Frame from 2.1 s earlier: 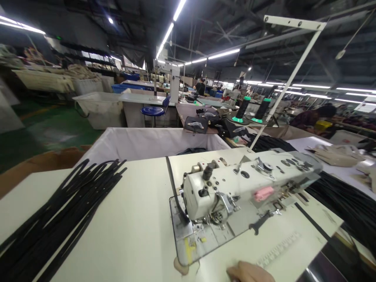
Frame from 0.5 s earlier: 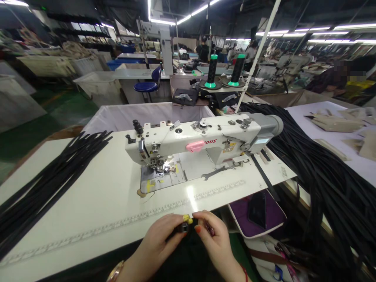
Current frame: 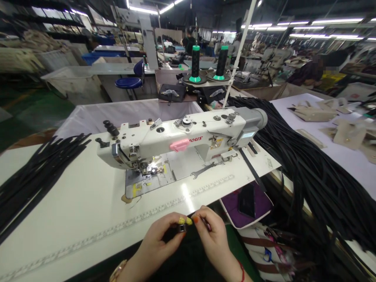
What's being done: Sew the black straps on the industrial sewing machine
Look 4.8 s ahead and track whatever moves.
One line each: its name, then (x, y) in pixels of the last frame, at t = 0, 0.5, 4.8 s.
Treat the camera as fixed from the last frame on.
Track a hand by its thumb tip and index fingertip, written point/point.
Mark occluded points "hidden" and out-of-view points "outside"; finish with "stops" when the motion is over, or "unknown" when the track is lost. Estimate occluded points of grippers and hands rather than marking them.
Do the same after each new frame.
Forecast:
small metal bobbin with black thread: (182, 228) (179, 224) (198, 255)
dark thread snips: (206, 224) (200, 218) hidden
left hand: (181, 231)/(186, 224) (179, 229)/(184, 222) (198, 255)/(196, 238)
right hand: (196, 218)/(194, 226) (191, 212)/(194, 224) outside

